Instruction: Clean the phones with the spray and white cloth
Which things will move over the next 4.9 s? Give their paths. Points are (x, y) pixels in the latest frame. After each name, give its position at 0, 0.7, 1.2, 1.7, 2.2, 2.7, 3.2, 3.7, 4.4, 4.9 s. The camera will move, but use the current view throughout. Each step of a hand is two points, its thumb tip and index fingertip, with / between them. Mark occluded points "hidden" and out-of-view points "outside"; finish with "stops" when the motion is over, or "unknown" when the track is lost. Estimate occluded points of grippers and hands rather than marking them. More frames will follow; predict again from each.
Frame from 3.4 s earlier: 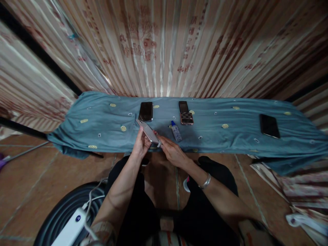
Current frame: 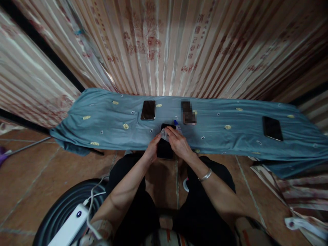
black-screen phone with silver back: (166, 141) (167, 145) (165, 138) (169, 138) (171, 134) (172, 134) (173, 135) (164, 132) (153, 129) (148, 129)
small white cloth: (165, 135) (166, 136) (161, 131) (164, 128) (174, 123) (169, 129) (173, 122) (158, 132) (148, 143) (153, 140)
left hand: (163, 134)/(166, 132) (166, 138)/(167, 135) (159, 131)/(163, 130) (162, 129)/(167, 126) (164, 124)/(172, 125) unknown
right hand: (170, 137)/(163, 128) (169, 131)/(165, 133) (164, 138)/(160, 129) (169, 135)/(163, 126) (179, 130)/(173, 120) (174, 135)/(168, 126) (178, 130)/(173, 118) (165, 138)/(156, 129) (154, 147)/(145, 142) (158, 144)/(150, 140)

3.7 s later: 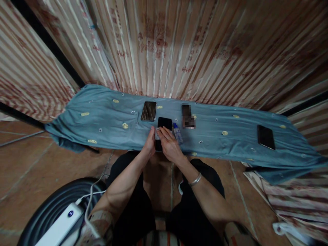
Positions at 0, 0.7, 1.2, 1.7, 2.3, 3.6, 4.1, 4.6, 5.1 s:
black-screen phone with silver back: (163, 134) (152, 130) (148, 130) (153, 134) (158, 138) (161, 146) (160, 145) (159, 144) (159, 142)
small white cloth: (157, 133) (147, 144) (152, 141) (156, 137) (165, 128) (159, 132) (161, 130) (162, 129) (164, 130)
left hand: (153, 125)/(161, 126) (139, 126)/(151, 122) (135, 125)/(149, 122) (143, 126)/(155, 125) (149, 129)/(158, 127) (155, 133)/(162, 133) unknown
right hand: (164, 140)/(156, 130) (153, 148)/(144, 143) (157, 146)/(149, 141) (161, 142)/(154, 134) (162, 135)/(164, 124) (162, 137)/(156, 133) (156, 142)/(148, 139) (166, 134)/(159, 127) (171, 132)/(165, 124)

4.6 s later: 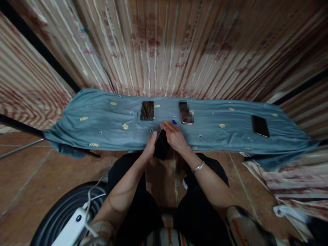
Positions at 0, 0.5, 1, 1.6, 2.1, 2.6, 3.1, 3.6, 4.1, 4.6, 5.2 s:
black-screen phone with silver back: (161, 141) (160, 140) (157, 135) (150, 132) (147, 131) (146, 131) (147, 131) (152, 130) (156, 133) (152, 131) (157, 133)
small white cloth: (162, 126) (164, 128) (166, 129) (162, 140) (160, 139) (156, 140) (148, 144) (150, 142) hidden hidden (151, 135)
right hand: (167, 131)/(159, 125) (171, 128)/(164, 122) (167, 130)/(163, 123) (163, 140)/(156, 135) (162, 143)/(157, 137) (157, 144)/(154, 138) (153, 147)/(145, 144) (153, 145)/(147, 143) (154, 138)/(148, 136) (151, 142)/(145, 136) (154, 138)/(148, 135)

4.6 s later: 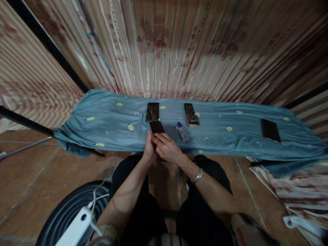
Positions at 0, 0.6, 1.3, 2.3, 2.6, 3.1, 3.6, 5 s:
black-screen phone with silver back: (158, 133) (163, 135) (163, 138) (166, 142) (165, 141) (160, 137) (156, 134) (153, 133)
small white cloth: hidden (157, 136) hidden hidden (173, 126) (169, 133) (167, 142) (158, 142)
left hand: (149, 131)/(158, 133) (153, 133)/(163, 132) (154, 134)/(162, 131) (158, 132)/(166, 133) (153, 130)/(165, 132) (146, 128)/(159, 130) (141, 127)/(154, 127) (141, 125)/(152, 124)
right hand: (156, 144)/(151, 138) (159, 140)/(153, 137) (159, 140)/(154, 137) (175, 128)/(168, 125) (177, 128)/(171, 122) (171, 133)/(165, 128) (170, 140)/(162, 137) (162, 146)/(155, 140)

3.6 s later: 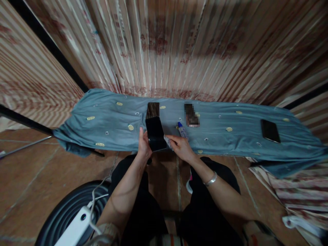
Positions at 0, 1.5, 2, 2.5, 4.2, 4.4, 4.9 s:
black-screen phone with silver back: (156, 134) (153, 132) (154, 130) (165, 132) (170, 137) (164, 133) (157, 130)
small white cloth: (167, 141) (159, 142) (155, 142) (158, 133) (179, 134) (174, 139) (170, 145)
left hand: (142, 127)/(154, 126) (141, 125)/(153, 123) (144, 127)/(156, 123) (156, 130)/(164, 130) (163, 132)/(167, 132) (157, 129)/(162, 129) (149, 127)/(156, 125)
right hand: (170, 140)/(162, 137) (162, 146)/(155, 140) (158, 149)/(152, 145) (162, 140)/(157, 133) (180, 133)/(175, 129) (175, 138)/(170, 133) (168, 141)/(166, 144)

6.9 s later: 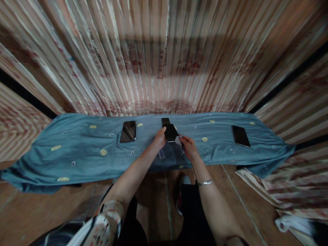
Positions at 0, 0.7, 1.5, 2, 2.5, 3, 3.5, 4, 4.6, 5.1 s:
small white cloth: (178, 140) (176, 137) (175, 137) (177, 135) (179, 132) (160, 144) (149, 148) (139, 148) stops
small spray bottle with blue cap: (161, 154) (161, 154) (161, 154) (161, 154) (161, 154) (161, 154) hidden hidden (159, 145) (152, 154)
right hand: (178, 137)/(177, 136) (177, 135)/(176, 134) (178, 136)/(175, 132) (180, 135)/(176, 131) (180, 133)/(177, 128) (161, 140)/(159, 137) (151, 141)/(146, 140) (153, 145)/(151, 140) (156, 146)/(156, 142) (149, 153)/(148, 146)

